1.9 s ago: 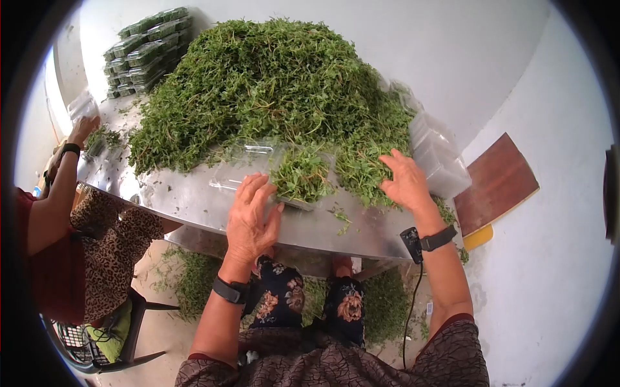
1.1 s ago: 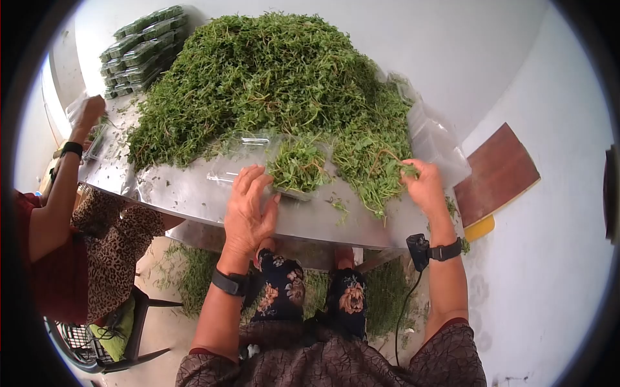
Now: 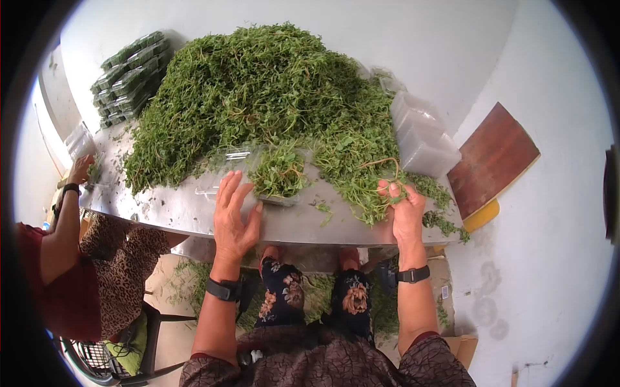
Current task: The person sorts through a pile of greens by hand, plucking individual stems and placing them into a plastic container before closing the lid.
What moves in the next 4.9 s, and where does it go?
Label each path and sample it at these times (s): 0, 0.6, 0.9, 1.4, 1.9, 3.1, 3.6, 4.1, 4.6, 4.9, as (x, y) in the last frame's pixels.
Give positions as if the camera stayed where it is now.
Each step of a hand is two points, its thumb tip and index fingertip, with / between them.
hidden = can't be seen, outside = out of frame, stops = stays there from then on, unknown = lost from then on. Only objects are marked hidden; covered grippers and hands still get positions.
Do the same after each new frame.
sprig with a brownish stem: (389, 178) (389, 184) (378, 185) (331, 171) (329, 229) (353, 307) (340, 301) (329, 301) (293, 276) (295, 271)
left hand: (254, 208)/(250, 186) (354, 222)/(353, 191) (385, 202)/(373, 178) (322, 165)/(338, 159) (319, 229)/(334, 236) (330, 290)/(336, 301) (345, 306)/(350, 305) (332, 302)/(338, 306) (300, 275)/(314, 282) (301, 270)/(313, 278)
right hand: (390, 182)/(384, 180) (383, 192)/(384, 183) (378, 200)/(379, 186) (386, 189)/(386, 181) (394, 193)/(394, 181) (371, 278)/(362, 281) (362, 283)/(351, 282) (348, 299)/(345, 290) (359, 268)/(359, 253) (353, 248)/(350, 235)

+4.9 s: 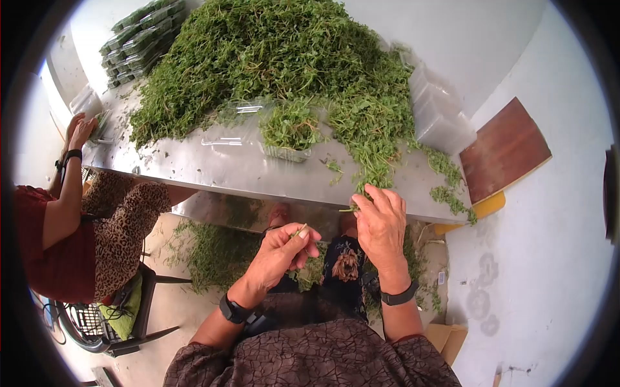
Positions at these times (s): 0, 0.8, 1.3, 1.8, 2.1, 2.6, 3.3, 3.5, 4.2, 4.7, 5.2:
clear plastic clamshell container: (261, 132) (261, 132) (261, 132) (261, 132) (261, 132) (261, 132) (261, 132) (261, 132) (265, 127) (272, 147) (274, 147)
sprig with a brownish stem: (299, 230) (303, 228) (301, 218) (304, 218) (255, 203) (199, 158) (264, 91) hidden hidden hidden hidden
leafy green sprig: (362, 195) (377, 172) (398, 165) (330, 204) (295, 216) (243, 176) (288, 91) (305, 125) (305, 125) (312, 137) (313, 136)
left hand: (305, 229)/(317, 240) (309, 228)/(321, 240) (304, 217)/(319, 228) (336, 220)/(339, 204) (276, 194)/(287, 199) (214, 144)/(230, 144) (293, 93)/(300, 80) (291, 124)/(312, 97) (261, 157)/(269, 134) (285, 185)/(293, 167) (287, 188)/(295, 165)
right hand: (361, 213)/(360, 198) (372, 177)/(386, 154) (396, 162)/(394, 155) (326, 229)/(328, 216) (331, 235)/(336, 212) (333, 241)/(334, 230) (332, 246)/(330, 241) (331, 245)/(329, 241) (329, 247)/(327, 243) (347, 209)/(348, 198) (347, 149)/(355, 126)

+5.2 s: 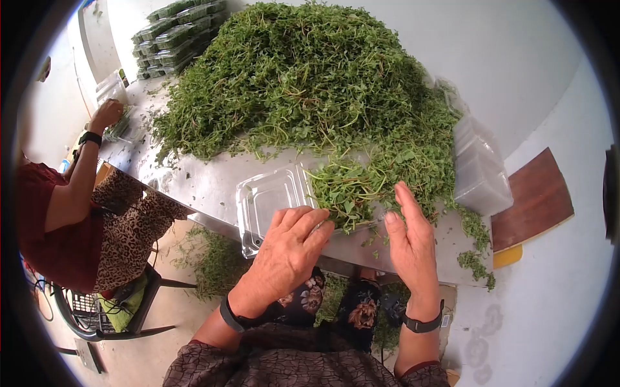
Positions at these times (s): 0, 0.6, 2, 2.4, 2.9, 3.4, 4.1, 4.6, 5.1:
clear plastic clamshell container: (310, 198) (309, 198) (311, 203) (309, 202) (315, 207) (313, 209) (310, 226) (334, 227) (339, 237)
left hand: (318, 244)/(332, 226) (320, 245)/(332, 227) (359, 252)/(365, 216) (360, 250)/(365, 218) (281, 256)/(288, 219) (241, 250)/(260, 232) (272, 280)/(295, 272) (316, 278)/(338, 274) (308, 212)/(313, 167)
right hand: (389, 215)/(400, 188) (378, 201)/(389, 180) (381, 214)/(382, 190) (364, 207)/(364, 194) (371, 212)/(374, 192) (349, 212)/(349, 187) (351, 228)/(351, 199) (341, 285)/(342, 263) (359, 287)/(367, 272)

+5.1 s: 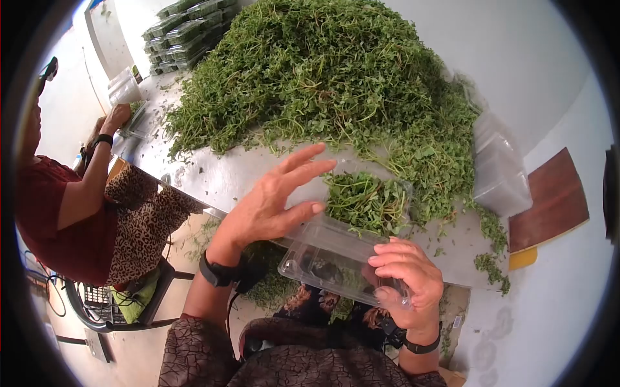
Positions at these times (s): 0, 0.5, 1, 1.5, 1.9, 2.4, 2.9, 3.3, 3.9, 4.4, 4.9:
left hand: (322, 206)/(328, 159) (330, 192)/(343, 180) (340, 195)/(348, 192) (325, 190)/(343, 181) (322, 190)/(337, 186) (333, 193)/(344, 195) (386, 232)/(409, 214) (378, 231)/(393, 213) (362, 201)/(383, 182) (324, 190)/(339, 174) (331, 201)/(337, 197)

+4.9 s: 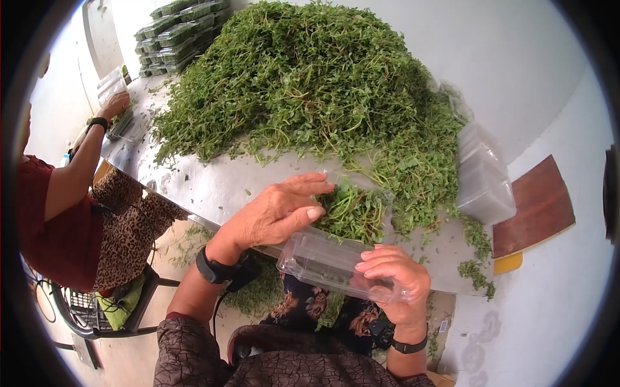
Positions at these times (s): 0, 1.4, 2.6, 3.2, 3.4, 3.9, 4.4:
clear plastic clamshell container: (344, 240) (338, 237) (338, 239) (335, 238) stops
sprig with a curved pale green stem: hidden hidden (446, 182) (385, 185) (357, 196) (350, 191) (330, 190)
left hand: (317, 216)/(321, 211) (288, 247)/(299, 220) (289, 246)/(297, 219) (287, 249)/(298, 221) (285, 251)/(298, 221) (289, 249)/(298, 220) (291, 251)/(299, 220)
right hand: (359, 291)/(369, 275) (430, 181)/(436, 168) (447, 187)/(448, 194) (400, 184)/(394, 192) (374, 194)/(368, 190) (372, 213)/(363, 198) (348, 227)/(336, 210)

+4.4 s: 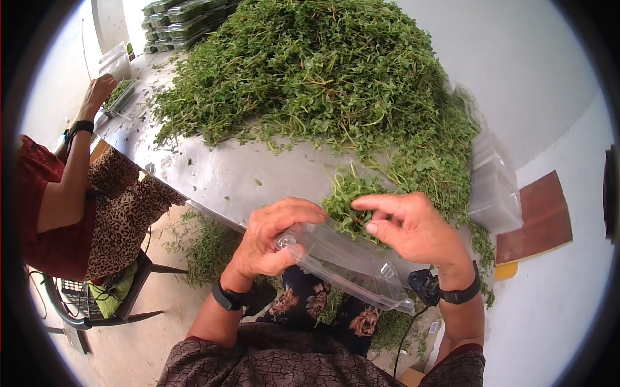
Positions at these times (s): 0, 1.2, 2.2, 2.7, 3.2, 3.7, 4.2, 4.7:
sprig with a curved pale green stem: (355, 189) (341, 188) hidden hidden hidden hidden hidden hidden
right hand: (371, 230)/(359, 210) (355, 209)/(353, 211) (351, 180)/(342, 177) (354, 190)/(355, 193) (362, 183)/(348, 174) (349, 205)/(329, 200) (354, 205)/(344, 202) (393, 199)/(379, 181)

